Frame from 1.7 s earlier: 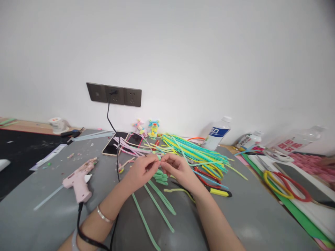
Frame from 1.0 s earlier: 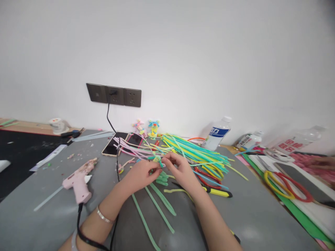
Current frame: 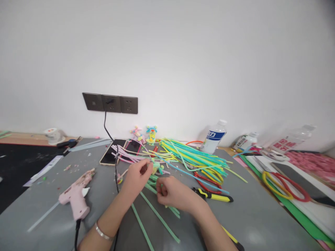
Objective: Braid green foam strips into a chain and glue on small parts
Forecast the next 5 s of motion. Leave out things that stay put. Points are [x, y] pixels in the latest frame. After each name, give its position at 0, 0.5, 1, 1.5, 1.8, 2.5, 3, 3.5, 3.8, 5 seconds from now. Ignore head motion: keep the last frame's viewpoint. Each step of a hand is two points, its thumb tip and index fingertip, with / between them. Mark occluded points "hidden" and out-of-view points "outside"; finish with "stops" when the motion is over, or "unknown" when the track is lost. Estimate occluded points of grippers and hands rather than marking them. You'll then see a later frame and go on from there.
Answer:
light green pipe cleaner: [172, 208] [164, 193] [159, 187] [168, 189] [175, 173] [176, 163] [180, 163] [179, 163] [177, 161] [177, 166]
light green pipe cleaner: [170, 210] [165, 198] [159, 192] [161, 192] [165, 184] stops
left hand: [152, 165]/[148, 174] [150, 159]/[150, 165] [148, 158]/[151, 166] [155, 164]/[156, 170] [154, 162]/[156, 166] [155, 169]/[160, 165] [159, 172]/[163, 169] [159, 169]/[161, 169] [159, 169]/[160, 166] [161, 171]/[162, 167]
right hand: [162, 197]/[160, 198] [158, 189]/[155, 180] [154, 182]/[160, 182] [157, 173]/[162, 180] [167, 161]/[171, 166] [163, 166]/[166, 168] [162, 168]/[165, 169] [163, 168]/[166, 166] [165, 166]/[166, 163] [167, 163]/[166, 164]

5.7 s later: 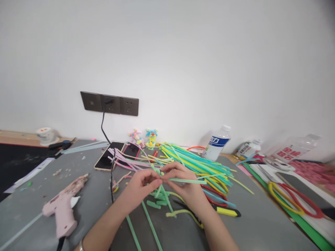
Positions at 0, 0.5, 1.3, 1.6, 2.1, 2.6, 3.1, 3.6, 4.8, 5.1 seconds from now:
light green pipe cleaner: [181, 181] [178, 177] [167, 193] [172, 187] [175, 173] [167, 172] [167, 179] [166, 181] [166, 183] [165, 184]
left hand: [164, 179]/[159, 184] [163, 176]/[156, 183] [157, 168]/[151, 177] [156, 168]/[152, 172] [161, 170]/[156, 175] [165, 180]/[159, 186] [168, 193]/[163, 196] [168, 189]/[163, 192] [160, 173]/[154, 182] [159, 173]/[156, 181]
right hand: [164, 179]/[160, 181] [164, 178]/[164, 180] [157, 184]/[156, 180] [162, 181]/[157, 176] [164, 174]/[163, 176] [163, 179]/[164, 180] [165, 187]/[164, 186] [165, 182]/[165, 188] [163, 183]/[159, 184] [161, 183]/[159, 183]

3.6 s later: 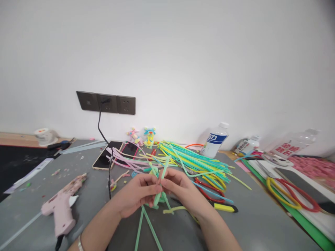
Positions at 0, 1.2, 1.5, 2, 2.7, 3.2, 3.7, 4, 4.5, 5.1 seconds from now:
light green pipe cleaner: [162, 178] [162, 181] [161, 182] [160, 186] [158, 183] [159, 181] [162, 177] [162, 176] [161, 180] [163, 181]
left hand: [164, 187]/[160, 190] [156, 171]/[151, 180] [155, 171]/[152, 179] [156, 176]/[152, 176] [157, 173]/[154, 176] [154, 169]/[151, 172] [159, 177]/[157, 176] [160, 181]/[158, 178] [158, 182]/[161, 180] [158, 183]/[160, 181]
right hand: [161, 179]/[162, 185] [160, 181]/[156, 182] [158, 181]/[155, 181] [158, 178]/[158, 181] [162, 176]/[161, 181] [155, 182]/[155, 180] [163, 173]/[163, 179] [163, 171]/[164, 180] [161, 173]/[167, 185] [160, 175]/[168, 184]

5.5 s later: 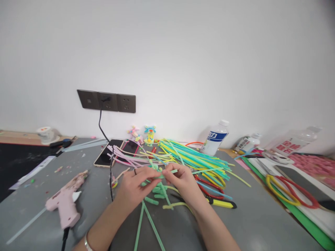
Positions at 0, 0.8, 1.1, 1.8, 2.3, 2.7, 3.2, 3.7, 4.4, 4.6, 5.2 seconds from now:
light green pipe cleaner: [161, 176] [160, 174] [160, 173] [160, 173] [162, 186] [163, 178] [162, 174] [162, 174] [155, 177] [154, 179] [156, 176]
left hand: [157, 177]/[161, 176] [155, 176]/[156, 181] [155, 177]/[157, 181] [157, 175]/[157, 180] [166, 189]/[165, 189] [164, 180]/[164, 184] [165, 179]/[164, 181] [163, 178]/[167, 182] [157, 166]/[160, 171] [156, 165]/[158, 168] [155, 165]/[157, 163]
right hand: [160, 170]/[167, 179] [158, 171]/[164, 178] [157, 171]/[167, 179] [164, 165]/[166, 172] [162, 179]/[162, 186] [164, 169]/[165, 175] [158, 171]/[166, 175] [157, 172]/[164, 175] [156, 182]/[166, 183] [155, 189]/[165, 189] [159, 176]/[167, 179]

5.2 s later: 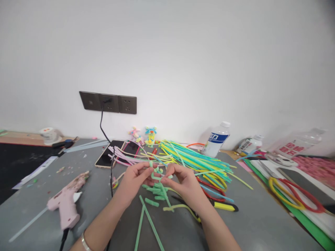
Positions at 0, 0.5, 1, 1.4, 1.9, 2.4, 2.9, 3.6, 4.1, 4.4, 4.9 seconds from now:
light green pipe cleaner: [156, 177] [156, 177] [157, 175] [160, 174] [159, 175] [158, 175] [159, 175] [163, 198] [163, 184] [161, 178] [161, 176]
left hand: [156, 167]/[158, 165] [157, 168]/[158, 167] [157, 169]/[157, 174] [160, 171]/[158, 177] [159, 171]/[158, 177] [161, 174]/[157, 177] [161, 174]/[160, 178] [169, 214]/[168, 213] [165, 186]/[164, 192] [163, 179]/[158, 187] [162, 178]/[156, 185]
right hand: [160, 177]/[168, 181] [156, 181]/[158, 179] [159, 175]/[161, 178] [162, 172]/[163, 171] [161, 170]/[161, 175] [160, 172]/[160, 177] [162, 170]/[161, 174] [162, 204]/[159, 196] [164, 181]/[165, 181] [163, 177]/[165, 170] [163, 176]/[165, 174]

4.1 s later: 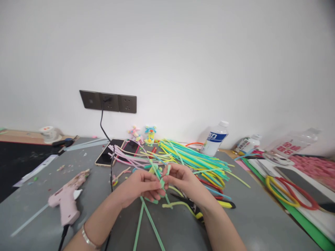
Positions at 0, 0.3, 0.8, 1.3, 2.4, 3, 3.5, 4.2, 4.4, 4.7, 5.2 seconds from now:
light green pipe cleaner: [162, 182] [160, 176] [160, 174] [162, 180] [160, 170] [160, 170] [160, 168] [160, 166] [160, 166] [154, 170] [159, 169]
left hand: [164, 184]/[163, 190] [162, 177]/[157, 185] [162, 176]/[156, 183] [163, 182]/[157, 189] [156, 175]/[157, 179] [157, 174]/[155, 180] [158, 173]/[157, 177] [157, 168]/[154, 173] [156, 165]/[156, 166] [154, 166]/[153, 166] [158, 170]/[156, 174]
right hand: [163, 179]/[164, 179] [162, 174]/[164, 168] [162, 174]/[164, 172] [160, 177]/[162, 177] [162, 167]/[164, 170] [162, 167]/[166, 170] [165, 165]/[165, 165] [165, 164]/[168, 165] [169, 167]/[167, 169] [158, 177]/[153, 185] [164, 167]/[165, 168]

